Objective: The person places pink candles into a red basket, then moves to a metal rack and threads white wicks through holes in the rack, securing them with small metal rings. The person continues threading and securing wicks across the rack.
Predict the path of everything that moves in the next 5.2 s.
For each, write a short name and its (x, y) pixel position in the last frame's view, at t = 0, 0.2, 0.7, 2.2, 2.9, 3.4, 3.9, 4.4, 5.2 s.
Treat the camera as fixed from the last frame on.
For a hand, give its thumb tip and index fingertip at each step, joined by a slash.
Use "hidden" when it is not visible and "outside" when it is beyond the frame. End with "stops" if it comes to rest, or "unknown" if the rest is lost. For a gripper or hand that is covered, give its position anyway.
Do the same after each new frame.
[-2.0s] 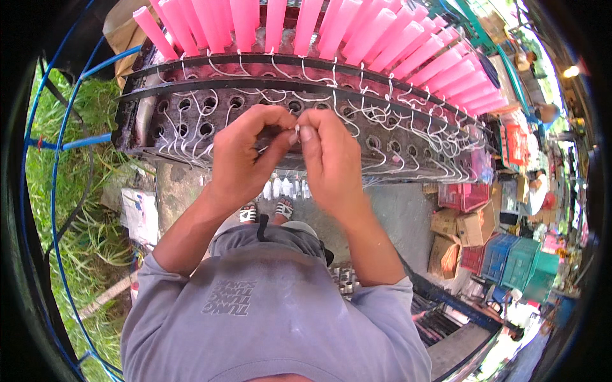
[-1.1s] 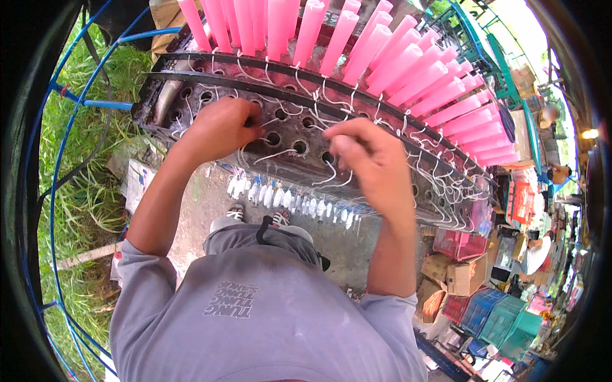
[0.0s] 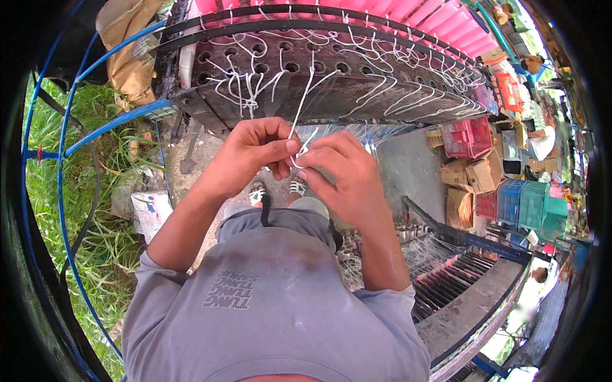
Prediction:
white wick string: (299, 113) (295, 105) (299, 88) (317, 47) hidden hidden hidden hidden hidden
white wick string: hidden hidden hidden hidden (304, 74) (287, 77) (301, 45) (283, 40) hidden
left hand: (296, 144)/(297, 149) (287, 142)/(288, 145) (270, 130)/(271, 120) (273, 89)/(266, 81) (266, 158)/(264, 139) (281, 77)/(283, 73) (296, 54)/(294, 44) (275, 19)/(268, 13) (258, 48)/(255, 64)
right hand: (306, 172)/(306, 162) (294, 171)/(293, 159) (282, 128)/(285, 120) (337, 49)/(332, 45) (324, 109)/(325, 111) (291, 91)/(298, 84) (304, 46)/(299, 47) (298, 51)/(290, 48) (263, 92)/(269, 88)

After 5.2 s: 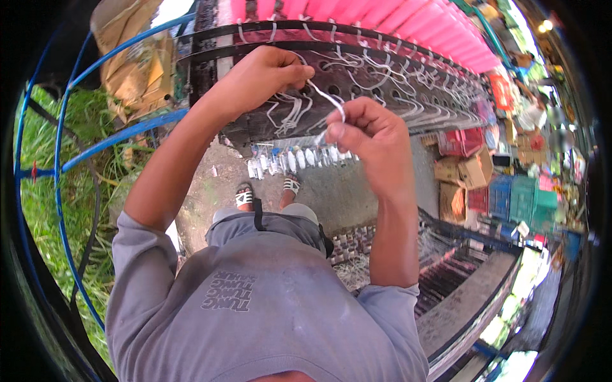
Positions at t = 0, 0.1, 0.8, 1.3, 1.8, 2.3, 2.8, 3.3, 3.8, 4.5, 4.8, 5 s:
white wick string: (330, 100) (330, 102) (292, 95) (326, 76) (326, 59) (307, 58) hidden hidden hidden hidden hidden hidden
white wick string: hidden hidden hidden hidden hidden hidden (279, 70) (326, 116) (243, 122) (293, 87) (271, 48) (281, 54)
left hand: (313, 71)/(304, 86) (312, 92)/(303, 118) (288, 120)/(287, 110) (318, 84)/(317, 75) (303, 55)/(300, 45) (274, 88)/(284, 78) (265, 66)/(260, 61) (286, 91)/(282, 80) (235, 166)/(231, 168) (282, 97)/(283, 89) (255, 26)/(256, 17) (253, 60)/(260, 48)
right hand: (330, 126)/(332, 120) (338, 131)/(344, 120) (302, 141)/(302, 130) (330, 79)/(329, 74) (339, 67)/(336, 63) (343, 76)/(332, 66) (278, 88)/(284, 87) (335, 156)/(343, 142) (247, 183)/(247, 175) (300, 93)/(300, 90) (285, 65)/(275, 57) (314, 71)/(298, 65)

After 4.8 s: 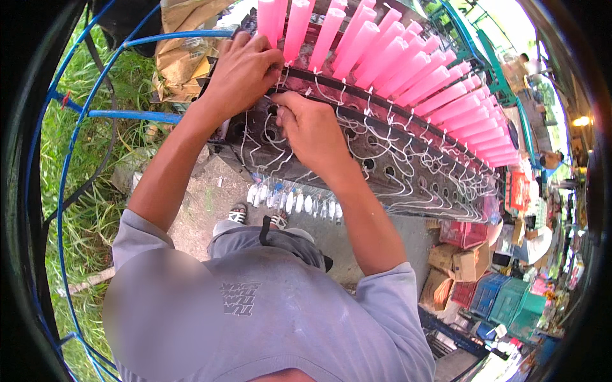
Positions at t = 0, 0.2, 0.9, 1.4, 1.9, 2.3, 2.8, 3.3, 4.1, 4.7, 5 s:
white wick string: hidden hidden (274, 148) (203, 150) (237, 144) (270, 128) (266, 86) (250, 89) hidden hidden hidden
long flat metal bar: (204, 158) (204, 158) (204, 158) (204, 158) (204, 158) (204, 158) (204, 158) (204, 158) (204, 158) (213, 175) (230, 180)
left hand: (272, 68)/(275, 59) (258, 100)/(268, 90) (243, 116)/(245, 107) (196, 188)/(196, 182) (228, 149)/(225, 145) (256, 134)/(257, 125) (264, 67)/(264, 56) (241, 69)/(242, 60) (226, 208)/(234, 196) (214, 180)/(215, 174) (217, 199)/(222, 184)
right hand: (283, 113)/(278, 102) (310, 126)/(299, 115) (266, 184)/(273, 171) (201, 209)/(198, 206) (241, 156)/(245, 152) (275, 142)/(279, 135) (279, 120)/(273, 104) (264, 124)/(256, 111) (328, 176)/(323, 162) (197, 218)/(197, 205) (199, 215)/(205, 193)

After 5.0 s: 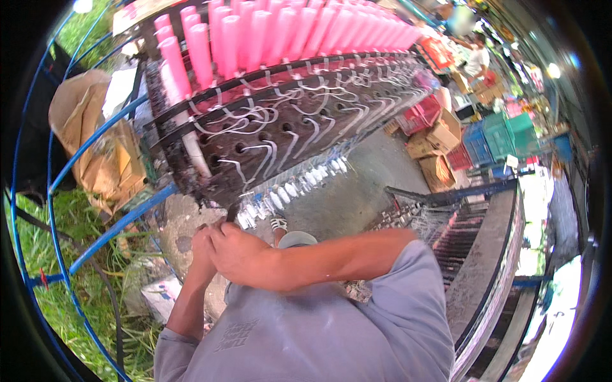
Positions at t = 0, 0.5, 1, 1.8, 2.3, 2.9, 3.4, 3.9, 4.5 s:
long flat metal bar: (232, 212) (324, 181) (391, 82) (429, 101) (421, 109) (383, 126) (376, 81) (374, 82) (354, 93)
left hand: (231, 239)/(224, 225) (310, 200)/(307, 179) (366, 101)/(358, 81) (413, 108)/(410, 93) (399, 121)/(391, 103) (371, 140)/(363, 120) (377, 89)/(361, 80) (375, 88)/(362, 78) (325, 103)/(319, 97)
right hand: (233, 260)/(222, 240) (350, 161)/(354, 155) (424, 90)/(426, 78) (444, 106)/(444, 102) (437, 113)/(438, 115) (391, 160)/(381, 148) (389, 87)/(386, 75) (386, 88)/(385, 79) (380, 89)/(375, 77)

